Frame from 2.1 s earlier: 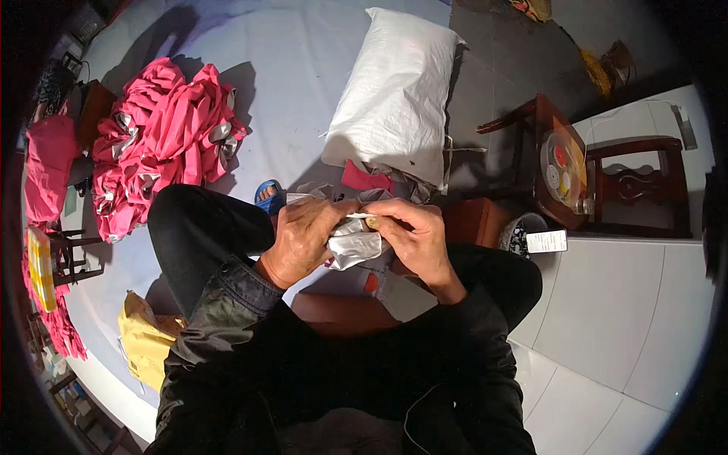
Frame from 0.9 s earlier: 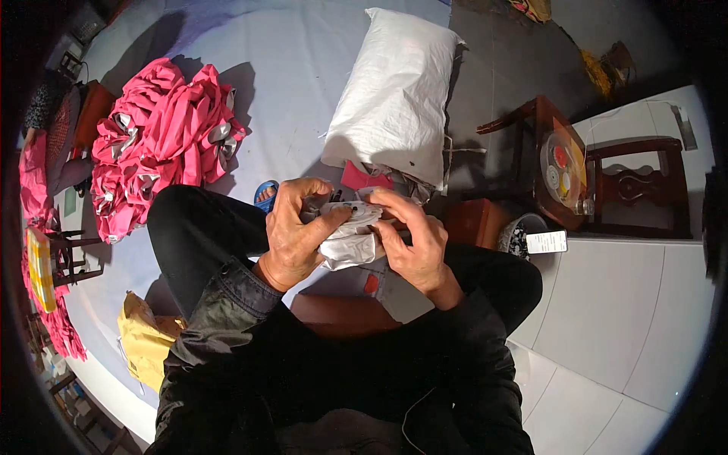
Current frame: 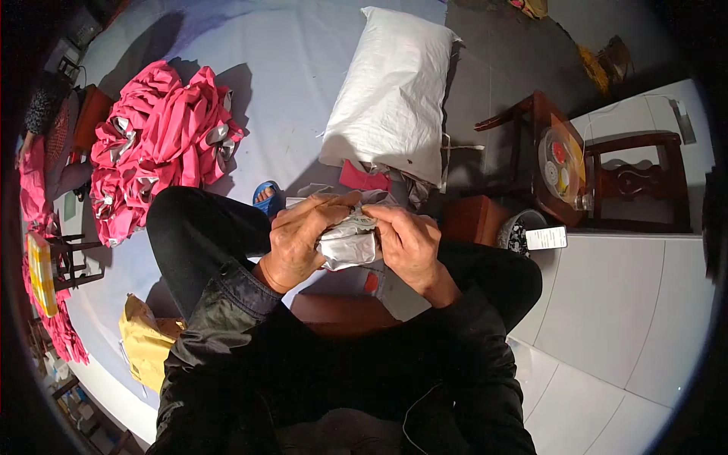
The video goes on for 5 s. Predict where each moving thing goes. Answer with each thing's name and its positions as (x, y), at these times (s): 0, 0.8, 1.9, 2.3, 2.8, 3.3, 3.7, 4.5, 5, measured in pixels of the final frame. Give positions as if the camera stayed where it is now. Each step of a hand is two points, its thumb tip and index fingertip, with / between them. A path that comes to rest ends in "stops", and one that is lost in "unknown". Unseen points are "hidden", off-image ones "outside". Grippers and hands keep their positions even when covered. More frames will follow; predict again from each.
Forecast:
pink and silver folding umbrella: (348, 239) (335, 238) (302, 332) (330, 321) (370, 237) (380, 233) (377, 236) (398, 249) (390, 251)
left hand: (352, 237)/(345, 212) (333, 236)/(334, 214) outside outside (327, 277)/(336, 270) (336, 274)/(358, 268) (330, 271)/(357, 264) (362, 289)/(384, 279) (349, 290)/(374, 276)
right hand: (377, 215)/(371, 208) (366, 200)/(363, 198) (341, 226)/(347, 229) (360, 184)/(356, 183) (432, 142)/(415, 146) (437, 156)/(423, 160) (432, 154)/(414, 158) (435, 167)/(425, 164) (416, 201)/(429, 166)

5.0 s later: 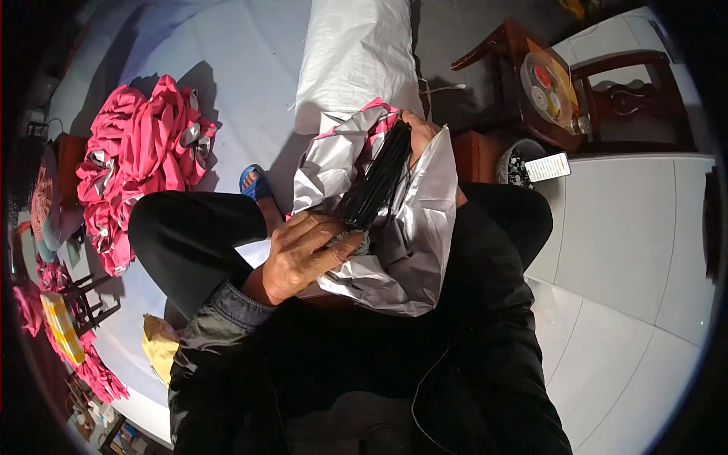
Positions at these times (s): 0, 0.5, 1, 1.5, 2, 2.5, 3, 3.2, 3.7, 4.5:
pink and silver folding umbrella: (378, 205) (379, 204) (375, 202) (372, 199) (370, 205) (366, 204) (359, 198) (356, 198) (350, 199) (334, 206)
left hand: (339, 254)/(359, 235) (341, 258)/(359, 238) (336, 258)/(357, 241) (341, 258)/(358, 247) (340, 255)/(366, 241) (334, 247)/(364, 230) (324, 235)/(366, 225) (323, 231)/(366, 223) (327, 230)/(366, 220) (328, 252)/(341, 240)
right hand: (399, 149)/(404, 109) (398, 129)/(397, 112) (404, 108)/(396, 107) (404, 102)/(396, 106) (392, 132)/(390, 114) (385, 115)/(383, 123) (378, 107)/(380, 117) (376, 106)/(379, 114) (357, 116)/(359, 120) (332, 145)/(337, 147)

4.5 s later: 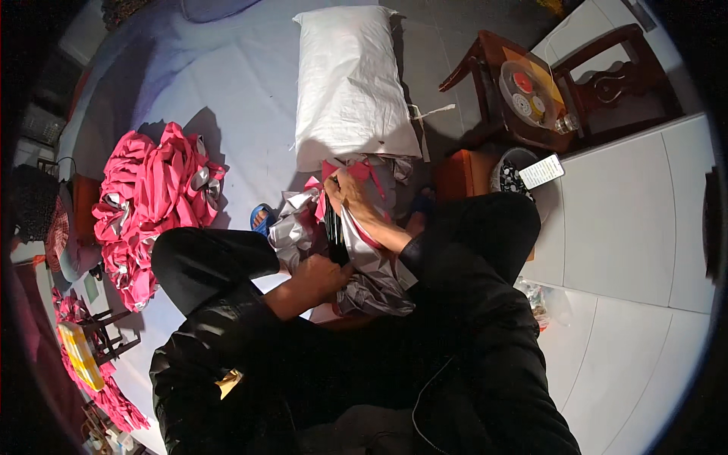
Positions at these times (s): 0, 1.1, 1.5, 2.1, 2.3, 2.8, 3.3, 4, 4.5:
pink and silver folding umbrella: (337, 237) (336, 226) (322, 226) (315, 226) (322, 234) (307, 227) (305, 223) (295, 212) (292, 206)
left hand: (336, 280)/(347, 268) (313, 217)/(319, 218) (317, 213)/(324, 207) (318, 217)/(326, 206) (326, 224)/(335, 218) (309, 204)/(318, 206) (309, 205)/(320, 200) (298, 201)/(313, 212) (302, 202)/(312, 217)
right hand: (329, 180)/(334, 181) (385, 130)/(379, 123) (318, 212)/(302, 201) (317, 205)/(305, 196) (313, 211)/(301, 201) (321, 207)/(307, 195) (316, 209)/(307, 193) (325, 209)/(314, 196) (330, 215)/(316, 200)

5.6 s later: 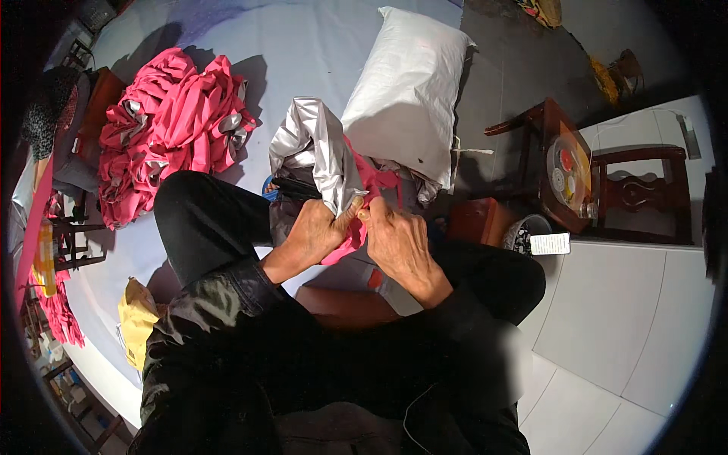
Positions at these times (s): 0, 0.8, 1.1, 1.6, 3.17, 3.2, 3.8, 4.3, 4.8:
left hand: (359, 204)/(356, 204) (348, 214)/(365, 197) (348, 216)/(365, 200) (349, 222)/(366, 200) (350, 216)/(361, 197) stops
right hand: (363, 213)/(377, 216) (367, 218)/(382, 217) (367, 222)/(383, 216) (366, 224)/(381, 220) (359, 218)/(374, 217) (358, 218)/(374, 218) (360, 215)/(376, 216) (363, 213)/(365, 235) (361, 213)/(375, 220)

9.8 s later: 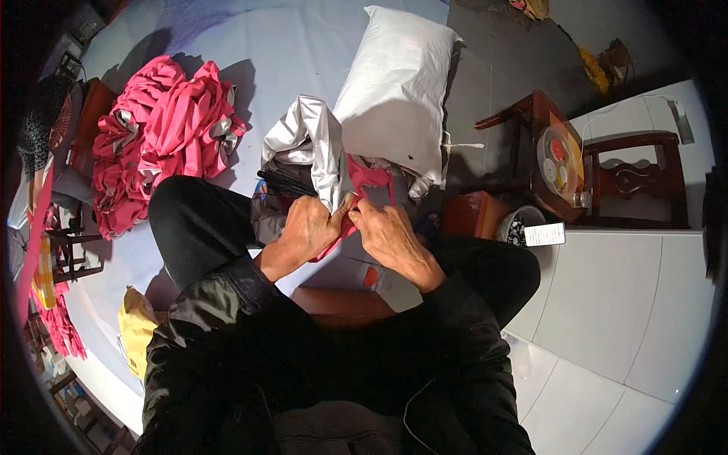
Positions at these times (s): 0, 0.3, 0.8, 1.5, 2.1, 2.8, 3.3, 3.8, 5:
pink and silver folding umbrella: (313, 179) (312, 179) (314, 180) (314, 185) (341, 205) (350, 209) (359, 185) (352, 192) (363, 212)
left hand: (335, 212)/(345, 198) (335, 212)/(347, 195) (334, 209)/(345, 186) (331, 211)/(345, 186) (335, 178)/(341, 183) (329, 180)/(333, 182) (290, 161)/(287, 149) (261, 147)/(278, 149) (302, 170)/(298, 161)
right hand: (351, 216)/(364, 215) (349, 215)/(361, 216) (354, 211)/(369, 213) (350, 210)/(363, 212) (354, 197)/(369, 189) (361, 194)/(375, 182) (416, 171)/(426, 156) (428, 174)/(432, 156) (420, 194)/(408, 175)

